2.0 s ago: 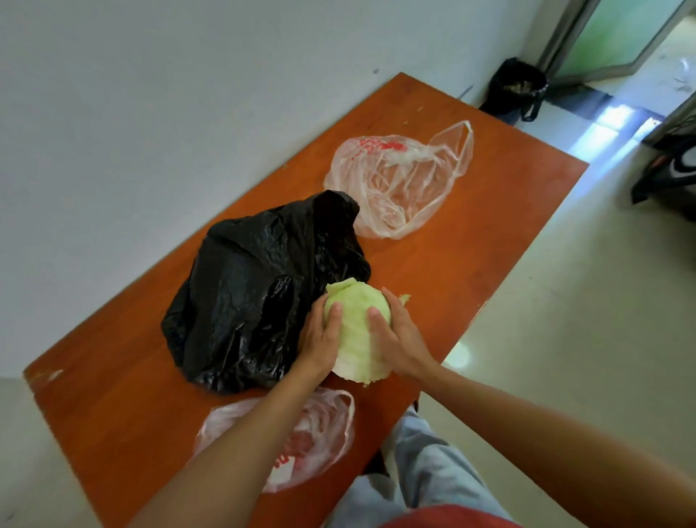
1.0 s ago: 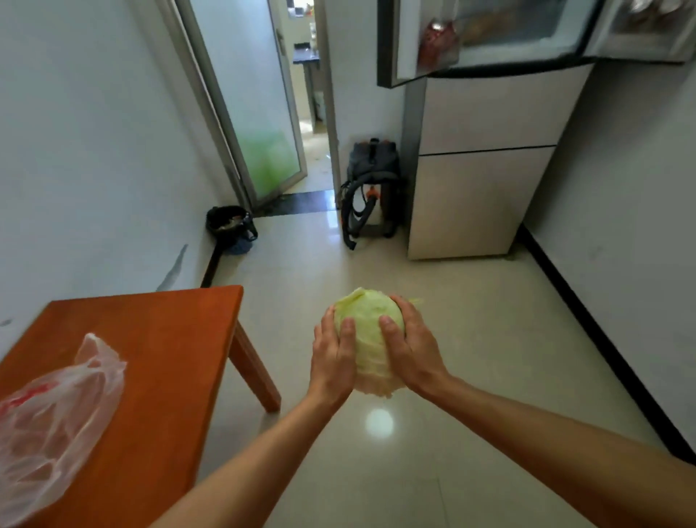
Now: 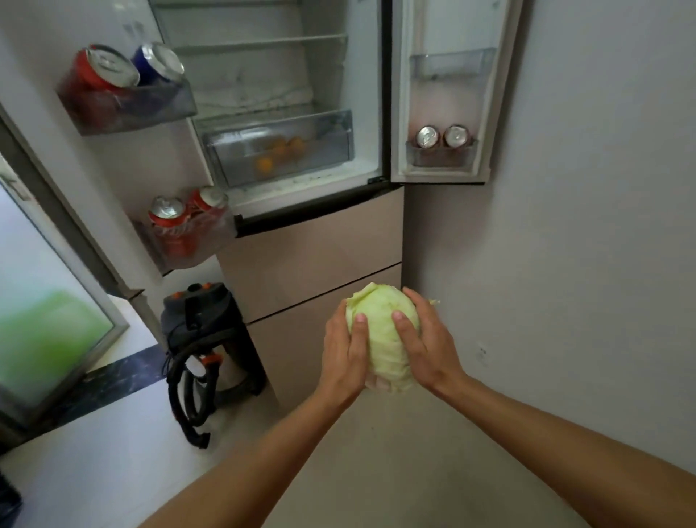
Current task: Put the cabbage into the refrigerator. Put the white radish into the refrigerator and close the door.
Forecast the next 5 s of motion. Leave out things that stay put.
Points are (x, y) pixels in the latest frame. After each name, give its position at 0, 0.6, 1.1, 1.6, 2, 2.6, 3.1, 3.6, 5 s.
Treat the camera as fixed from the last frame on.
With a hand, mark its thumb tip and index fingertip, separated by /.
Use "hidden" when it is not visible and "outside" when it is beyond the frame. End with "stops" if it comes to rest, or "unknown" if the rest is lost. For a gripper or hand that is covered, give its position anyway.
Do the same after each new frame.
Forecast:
green cabbage: (383, 334) (353, 140) (315, 77) (298, 86) (297, 86) (302, 83) (301, 83) (301, 83) hidden
left hand: (362, 310)/(367, 293) (342, 113)/(332, 111) (302, 55)/(298, 55) (284, 62)/(282, 69) (288, 59)/(283, 67) (295, 73)/(287, 76) (286, 95)/(280, 93) (278, 151)/(272, 153) unknown
right hand: (399, 312)/(400, 286) (366, 110)/(364, 104) (322, 52)/(324, 50) (297, 55)/(298, 68) (301, 59)/(304, 66) (312, 81)/(314, 74) (306, 96)/(305, 88) (291, 136)/(285, 128) unknown

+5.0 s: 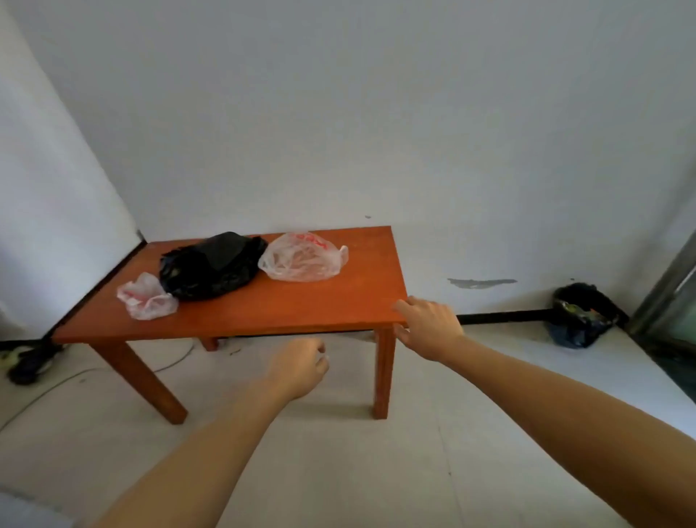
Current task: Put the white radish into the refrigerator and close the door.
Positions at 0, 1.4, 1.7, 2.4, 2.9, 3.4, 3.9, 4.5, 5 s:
white radish: hidden hidden hidden (168, 221) (168, 221) (168, 221) (173, 235) (150, 187) (162, 167)
black plastic bag: (212, 266) (212, 266) (212, 264) (219, 267) (223, 278) (216, 274) (220, 278) (203, 272) (175, 246)
left hand: (325, 353)/(324, 349) (192, 250)/(198, 231) (168, 242)/(171, 242) (175, 251)/(187, 244) (160, 270)/(174, 259) (164, 277)/(172, 255) (166, 276)/(171, 259) (159, 256)/(169, 249) (185, 225)/(195, 220)
right hand: (394, 320)/(395, 310) (215, 238)/(218, 233) (195, 248)/(193, 231) (200, 232)/(199, 232) (237, 243)/(236, 245) (209, 240)/(206, 234) (197, 266)/(187, 257) (173, 214)/(181, 198) (188, 189)/(201, 165)

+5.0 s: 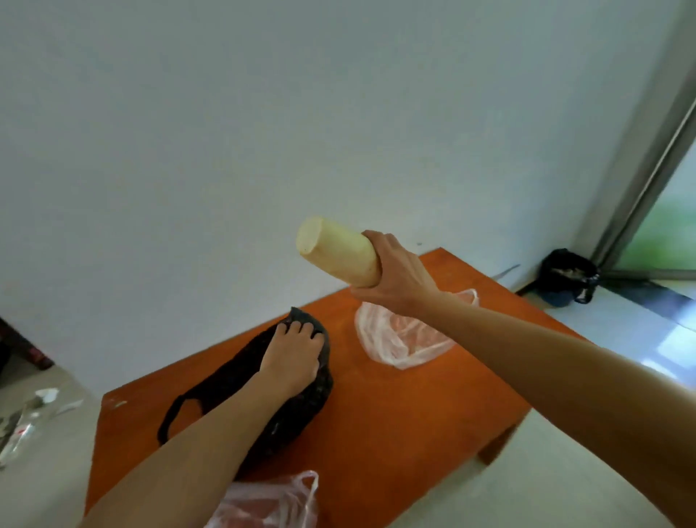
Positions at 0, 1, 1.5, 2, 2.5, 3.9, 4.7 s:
white radish: (364, 266) outside hidden hidden hidden outside hidden
left hand: (315, 353)/(316, 334) outside outside unknown
right hand: (355, 290)/(361, 238) outside unknown

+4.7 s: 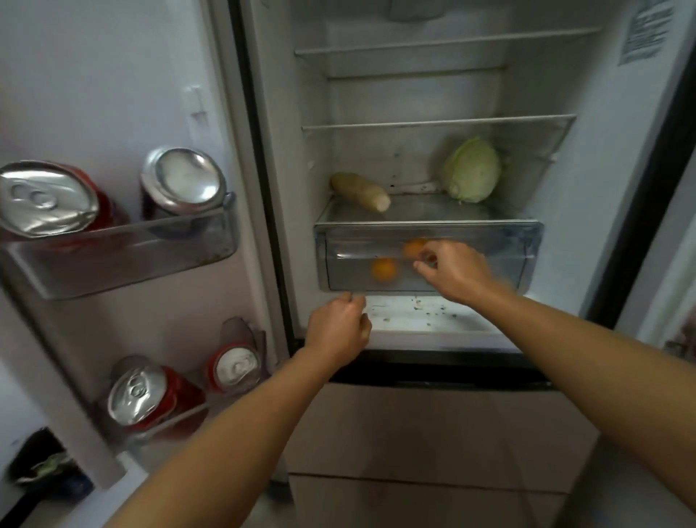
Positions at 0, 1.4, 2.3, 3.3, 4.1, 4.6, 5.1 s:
left refrigerator door: (125, 234) (194, 213) (325, 174) (331, 184) (320, 171) stops
right refrigerator door: (669, 299) (669, 299) (669, 299) (669, 299) (669, 299) outside outside
left hand: (367, 311)/(362, 304) (65, 436)/(8, 370) (338, 328)/(335, 287) (355, 279)/(357, 238) outside outside (557, 438)/(562, 367)
right hand: (416, 260)/(420, 254) (270, 444)/(304, 374) (412, 300)/(437, 244) (394, 262)/(401, 219) outside outside outside

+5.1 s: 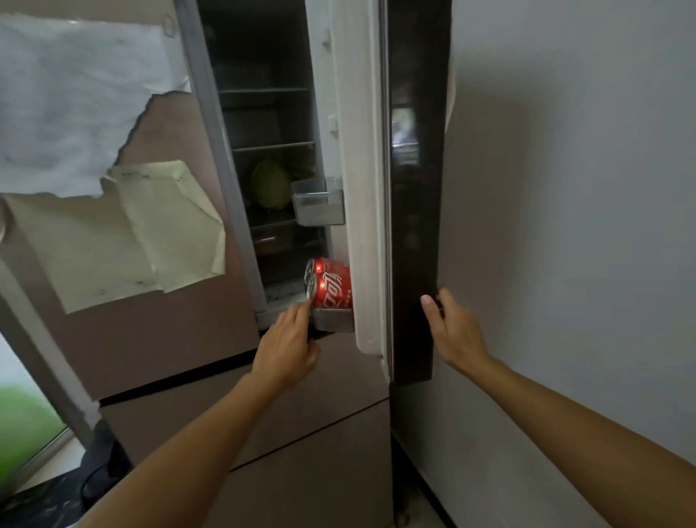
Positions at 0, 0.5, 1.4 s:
right refrigerator door: (378, 191) (324, 192) (312, 190)
left hand: (315, 341)/(311, 299) (254, 298)/(242, 276) (243, 255)/(234, 227)
right hand: (425, 297)/(427, 308) (320, 294)/(325, 265) (284, 280)/(274, 252)

